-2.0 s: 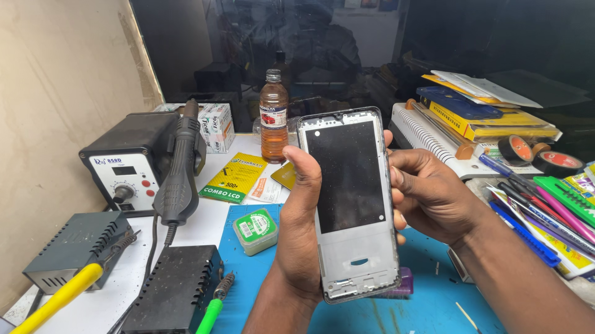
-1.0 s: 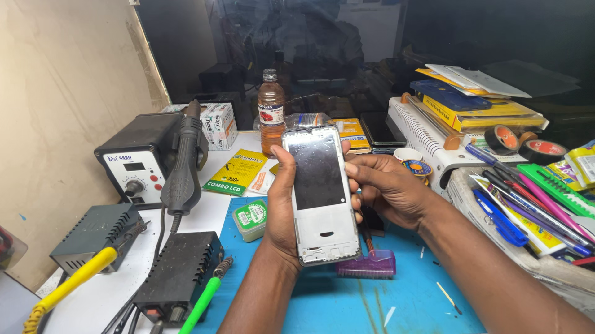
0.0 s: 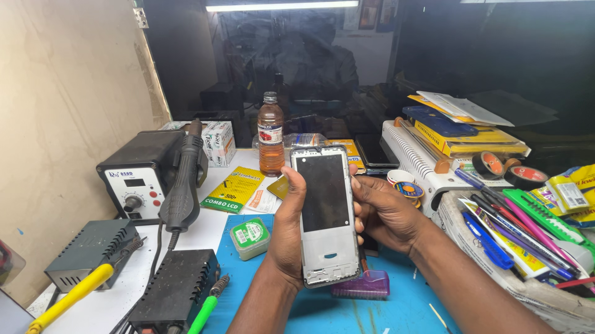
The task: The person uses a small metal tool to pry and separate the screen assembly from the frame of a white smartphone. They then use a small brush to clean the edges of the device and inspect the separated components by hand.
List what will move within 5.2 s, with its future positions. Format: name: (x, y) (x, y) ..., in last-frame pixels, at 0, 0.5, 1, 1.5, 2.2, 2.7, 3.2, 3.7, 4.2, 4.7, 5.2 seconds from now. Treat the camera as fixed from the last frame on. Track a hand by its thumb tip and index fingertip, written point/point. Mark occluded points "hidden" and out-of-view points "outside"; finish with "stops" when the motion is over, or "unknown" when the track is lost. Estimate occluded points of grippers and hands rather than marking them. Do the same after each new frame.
white smartphone frame: (326, 216) (325, 214) (330, 216) (317, 203) (295, 192) (301, 185) (316, 200) (323, 208) (328, 209) (327, 202) (337, 190)
left hand: (283, 169)/(350, 174) (283, 169)/(349, 177) (287, 170)/(361, 174) (276, 168)/(342, 168) (245, 162)/(306, 150) (298, 164)/(286, 152) (298, 172)/(298, 152) (317, 180)/(314, 153) (321, 180)/(324, 154) (323, 174)/(315, 154) (337, 190)/(335, 172)
right hand: (358, 180)/(349, 197) (355, 179)/(349, 196) (353, 182)/(347, 201) (353, 170)/(343, 180) (321, 197)/(317, 176) (321, 199)/(318, 175) (323, 199)/(317, 184) (330, 196)/(322, 189) (335, 194)/(326, 190) (335, 187)/(329, 183) (342, 177)/(337, 176)

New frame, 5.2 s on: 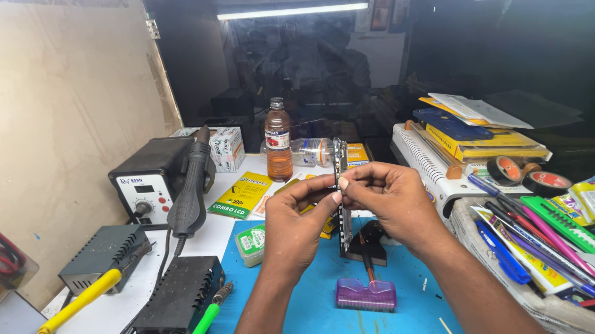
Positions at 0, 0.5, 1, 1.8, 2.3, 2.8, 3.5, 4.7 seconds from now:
left hand: (341, 196)/(339, 177) (332, 190)/(334, 183) (332, 190)/(330, 188) (326, 186)/(333, 186) stops

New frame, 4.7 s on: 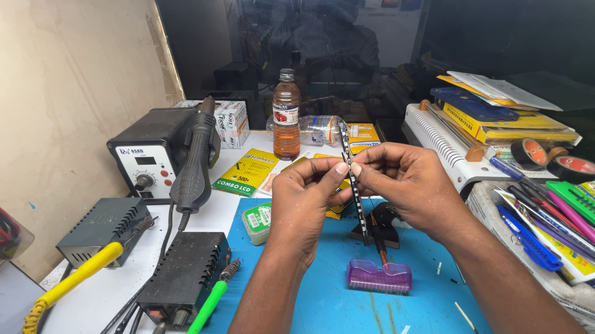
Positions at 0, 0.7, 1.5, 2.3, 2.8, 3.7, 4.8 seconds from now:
left hand: (344, 165)/(347, 165) (345, 165)/(346, 165) (348, 167)/(351, 165) (347, 173)/(346, 168) (348, 174)/(348, 175) (350, 172)/(350, 180) (351, 171)/(349, 180)

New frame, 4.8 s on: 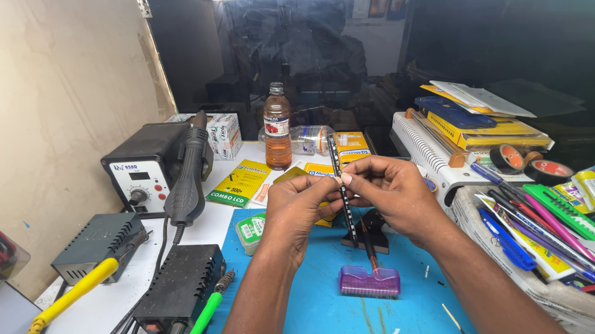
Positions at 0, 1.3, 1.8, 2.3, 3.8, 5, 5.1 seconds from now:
white smartphone frame: (342, 190) (343, 184) (339, 185) (339, 187) (329, 197) (327, 189) (327, 189)
left hand: (339, 180)/(338, 189) (339, 170)/(322, 161) (343, 171)/(344, 153) (331, 157)/(357, 165) (326, 156)/(350, 170) (309, 150)/(340, 163) (308, 149)/(339, 162)
right hand: (350, 179)/(343, 176) (354, 171)/(347, 165) (355, 169)/(346, 165) (353, 171)/(344, 167) (348, 183)/(339, 178) (344, 191)/(334, 182) (343, 191)/(333, 183)

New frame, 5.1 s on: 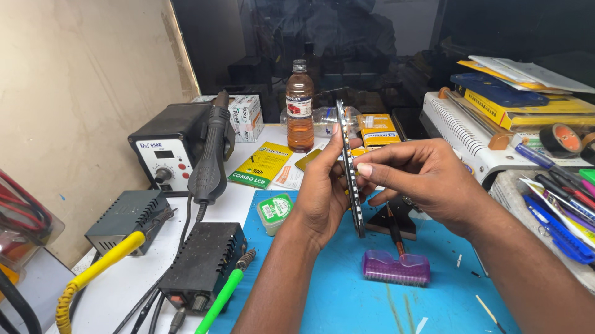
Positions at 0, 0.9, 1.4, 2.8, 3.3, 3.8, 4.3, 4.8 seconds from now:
white smartphone frame: (351, 170) (356, 172) (356, 173) (364, 172) stops
left hand: (331, 127)/(364, 142) (346, 127)/(371, 145) (356, 133)/(372, 146) (361, 138)/(381, 142) (363, 145)/(377, 138) (371, 151)/(372, 137) (368, 143)/(378, 137) (371, 146)/(373, 135)
right hand: (368, 171)/(357, 164) (373, 163)/(364, 157) (376, 158)/(369, 160) (379, 153)/(370, 157) (381, 152)/(371, 157) stops

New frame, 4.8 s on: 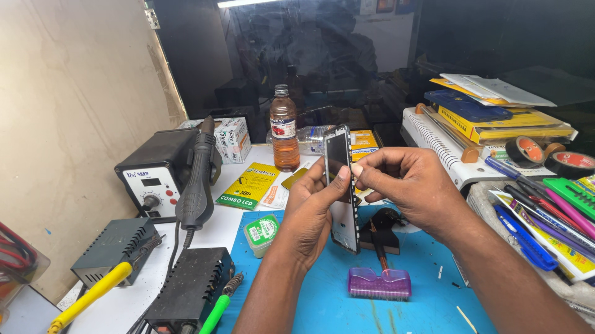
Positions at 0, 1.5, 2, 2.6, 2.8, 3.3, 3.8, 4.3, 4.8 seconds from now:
white smartphone frame: (341, 188) (330, 182) (319, 178) (301, 190) (301, 190) (299, 189) (318, 187) (328, 182) (324, 180)
left hand: (348, 168)/(351, 155) (326, 168)/(318, 158) (311, 161)/(308, 150) (274, 151)/(296, 145) (274, 153)/(294, 144) (270, 153)/(294, 146) (301, 151)/(316, 152) (335, 170)/(315, 154) (328, 166)/(306, 155)
right hand: (359, 171)/(355, 175) (371, 163)/(367, 166) (360, 166)/(359, 165) (328, 210)/(328, 199) (326, 212)/(326, 199) (323, 214)/(323, 205) (349, 174)/(346, 161) (358, 164)/(354, 156) (358, 172)/(349, 157)

